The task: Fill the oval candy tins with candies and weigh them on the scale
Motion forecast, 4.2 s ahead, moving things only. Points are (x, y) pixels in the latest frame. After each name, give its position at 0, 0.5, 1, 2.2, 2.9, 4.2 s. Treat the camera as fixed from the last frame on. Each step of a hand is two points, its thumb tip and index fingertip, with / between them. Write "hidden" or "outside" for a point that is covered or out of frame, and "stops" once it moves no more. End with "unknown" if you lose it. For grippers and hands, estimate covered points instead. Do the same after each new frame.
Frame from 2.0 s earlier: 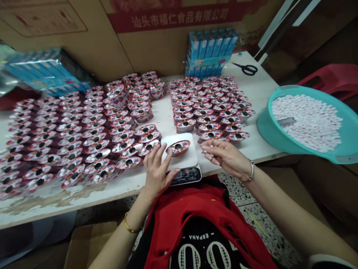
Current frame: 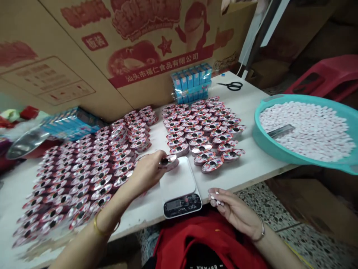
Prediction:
oval pink candy tin: (168, 161) (172, 173) stops
handful of small white candies: (216, 200) (205, 189) hidden (191, 185) (207, 200) hidden
left hand: (167, 164)/(164, 159) (152, 191)/(153, 187) (152, 205)/(153, 203) (154, 205)/(153, 201) (172, 190)/(167, 174) (129, 128)/(117, 122)
right hand: (211, 195)/(211, 190) (196, 193)/(196, 189) (170, 173)/(168, 174) (187, 180)/(184, 175) (204, 195)/(202, 190) unknown

